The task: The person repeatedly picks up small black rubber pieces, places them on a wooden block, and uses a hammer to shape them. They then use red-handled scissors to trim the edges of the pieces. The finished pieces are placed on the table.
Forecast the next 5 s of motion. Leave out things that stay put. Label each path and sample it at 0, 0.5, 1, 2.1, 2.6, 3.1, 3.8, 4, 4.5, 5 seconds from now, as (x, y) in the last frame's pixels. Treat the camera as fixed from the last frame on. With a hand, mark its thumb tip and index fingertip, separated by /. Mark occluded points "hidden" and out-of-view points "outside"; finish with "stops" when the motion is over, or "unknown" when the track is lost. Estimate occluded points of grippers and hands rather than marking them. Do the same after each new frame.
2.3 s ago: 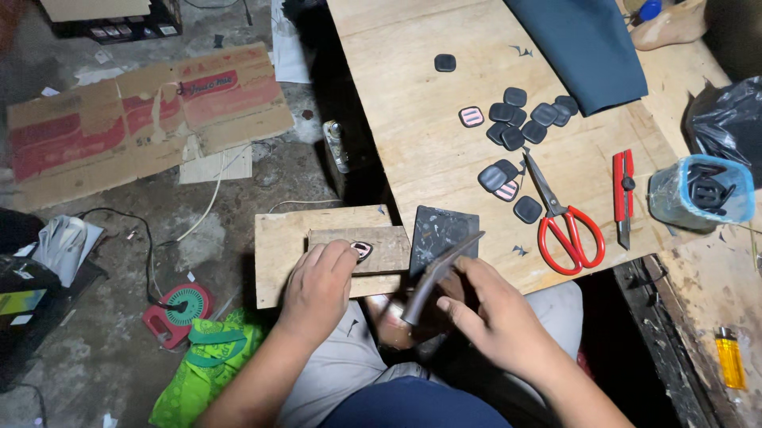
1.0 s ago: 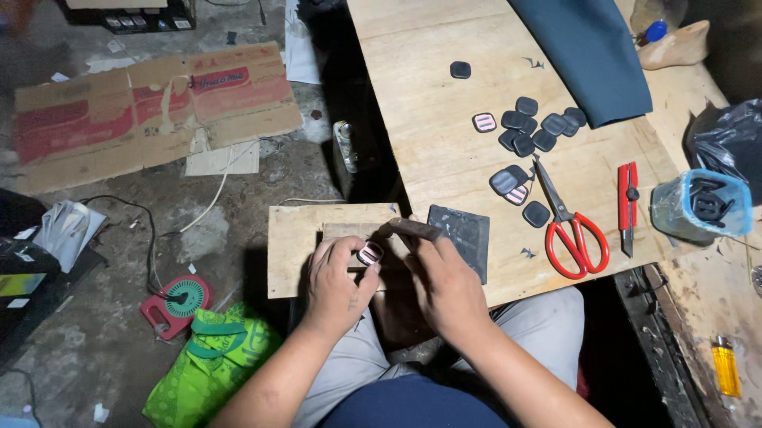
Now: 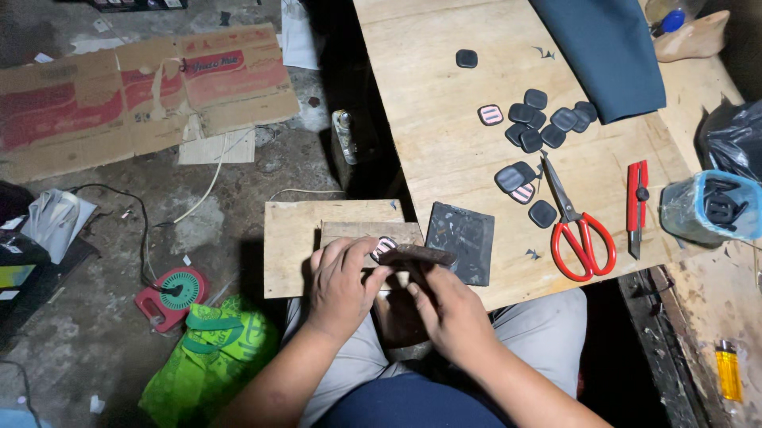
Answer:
hammer with wooden handle: (419, 264) (417, 251) (446, 255) (466, 332) (462, 345) (464, 340) (455, 344) (463, 342) (460, 343) (451, 350)
black slotted piece with pink back: (383, 248) (382, 247) (383, 250) (417, 301) (426, 292) (412, 283) (404, 286) (403, 287) (407, 301) (396, 293)
left hand: (387, 271)/(374, 242) (388, 271)/(371, 242) (386, 270)/(375, 244) (403, 303)/(421, 285) (407, 301)/(423, 278) (398, 286)/(404, 271) (390, 293)/(403, 272) (398, 290)/(405, 275) (406, 303)/(414, 289) (393, 295)/(404, 282)
right hand: (415, 292)/(421, 268) (409, 277)/(419, 243) (450, 281)/(441, 255) (434, 345)/(445, 333) (440, 347)/(451, 337) (430, 348)/(434, 331) (424, 346)/(422, 335) (427, 346)/(449, 343) (430, 343)/(445, 336) (424, 349)/(437, 343)

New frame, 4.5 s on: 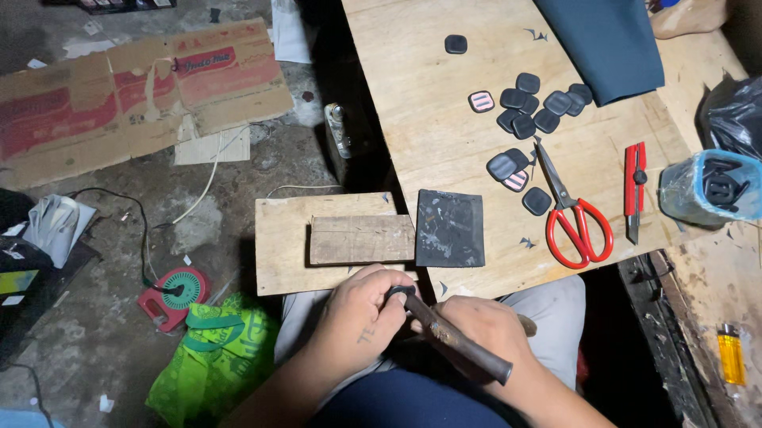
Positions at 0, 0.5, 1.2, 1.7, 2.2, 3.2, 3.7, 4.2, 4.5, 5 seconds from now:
hammer with wooden handle: (455, 335) (446, 342) (442, 334) (440, 336) (439, 282) (410, 250) (402, 256) (412, 245) (397, 233) (388, 231)
black slotted piece with pink back: (400, 295) (390, 286) (404, 294) (395, 293) (375, 239) (373, 237) (374, 238) (373, 238) hidden hidden
left hand: (399, 297)/(407, 282) (387, 289)/(398, 275) (395, 295)/(404, 287) (382, 294)/(400, 283) (367, 263)/(373, 249) (369, 257)/(365, 254) (362, 259)/(364, 251) (372, 258)/(366, 255) (371, 258)/(364, 254) (368, 266)/(361, 262)
right hand: (425, 336)/(440, 328) (419, 343)/(432, 336) (415, 333)/(423, 324) (417, 329)/(425, 319) (435, 295)/(449, 273) (408, 269)/(396, 232) (399, 276)/(386, 245) (403, 263)/(398, 234) (389, 250)/(385, 222) (381, 251)/(384, 233)

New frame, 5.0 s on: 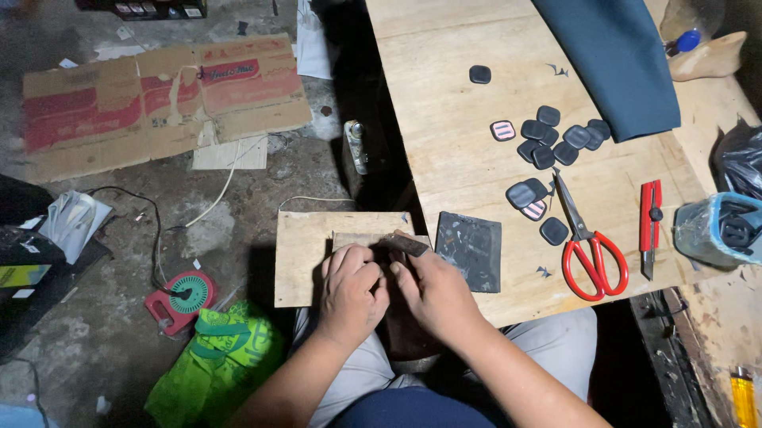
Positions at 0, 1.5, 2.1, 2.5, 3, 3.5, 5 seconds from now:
hammer with wooden handle: (405, 250) (519, 275) stops
red-handled scissors: (582, 237) (582, 237) (582, 237) (582, 237) (582, 237) (582, 237) (478, 339)
black rounded square rubber piece: (520, 195) (520, 195) (520, 195) (520, 195) (514, 200) (555, 227) (424, 257)
left hand: (383, 283)/(377, 279) (419, 297)/(424, 284) (383, 236)/(374, 239) (390, 241)/(378, 244) (393, 243)/(381, 244) (393, 242)/(385, 237) (412, 255)/(415, 240)
right hand: (397, 270)/(400, 252) (471, 305)/(462, 291) (696, 240)/(697, 231) (523, 224)/(531, 208) (505, 212)/(525, 190) (566, 231)/(563, 220) (496, 372)/(452, 346)

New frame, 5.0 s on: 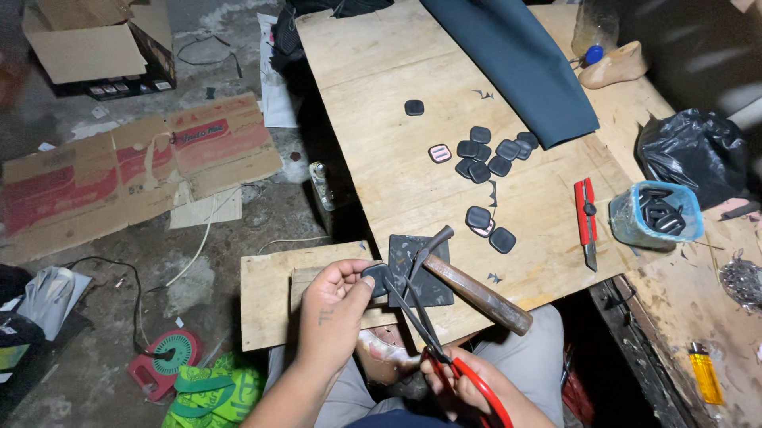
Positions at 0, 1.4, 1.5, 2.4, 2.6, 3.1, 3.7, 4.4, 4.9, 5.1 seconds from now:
red-handled scissors: (437, 351) (425, 361) (424, 362) (423, 356) (425, 349) (423, 355) (421, 359) (419, 353) stops
black rounded square rubber piece: (376, 279) (382, 289) (382, 291) (383, 291) (375, 285) (376, 302) (370, 287) (374, 295) stops
left hand: (371, 280)/(373, 265) (369, 288)/(371, 282) (369, 290)/(373, 284) (370, 288)/(376, 280) (358, 281)/(364, 271) (365, 288)/(379, 286) (358, 282)/(367, 273) (369, 295)/(372, 294) stops
right hand: (466, 383)/(428, 365) (434, 387)/(427, 384) (433, 389)/(425, 385) (437, 386)/(422, 388) (455, 378)/(424, 387) (443, 385)/(425, 392) (437, 401)/(434, 390) (428, 398)/(428, 372) stops

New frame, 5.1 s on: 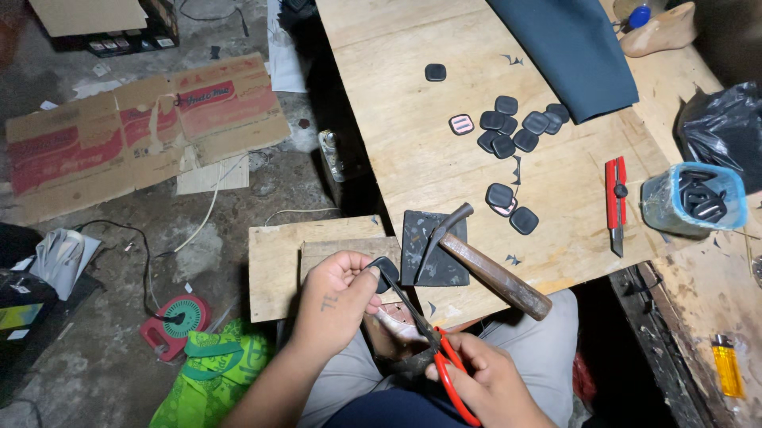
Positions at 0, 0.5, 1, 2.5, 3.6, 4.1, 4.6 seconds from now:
right hand: (434, 373)/(435, 353) (436, 372)/(441, 340) (434, 373)/(435, 342) (449, 364)/(429, 358) (451, 359)/(433, 362) (443, 376)/(446, 365) (444, 375)/(447, 365)

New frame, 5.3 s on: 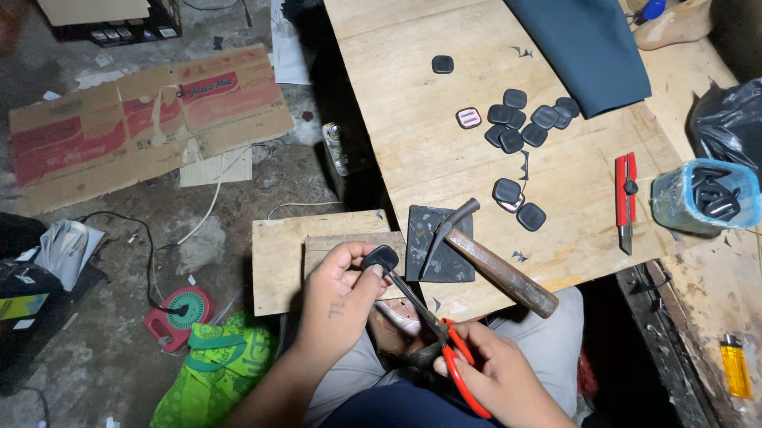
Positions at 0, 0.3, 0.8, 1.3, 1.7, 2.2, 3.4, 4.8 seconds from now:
hammer with wooden handle: (487, 262) (487, 262) (487, 262) (487, 262) (487, 262) (487, 262) (479, 253) (456, 365)
red-handled scissors: (439, 329) (436, 330) (434, 330) (435, 329) (433, 335) (435, 332) (560, 215) (560, 215)
black rounded square rubber piece: (381, 260) (384, 265) (384, 266) (383, 269) (390, 265) (387, 265) (384, 282) (416, 314)
left hand: (378, 272)/(381, 251) (378, 273)/(383, 257) (379, 272)/(384, 265) (377, 273)/(380, 270) (383, 272)/(385, 276) (383, 270)/(383, 273) (384, 282)/(381, 265) (400, 311)/(404, 304)
right hand: (443, 367)/(445, 341) (439, 365)/(444, 341) (440, 366)/(443, 346) (439, 364)/(444, 329) (436, 365)/(431, 354) (440, 362)/(439, 358) (477, 269)/(492, 248) (433, 361)/(431, 337)

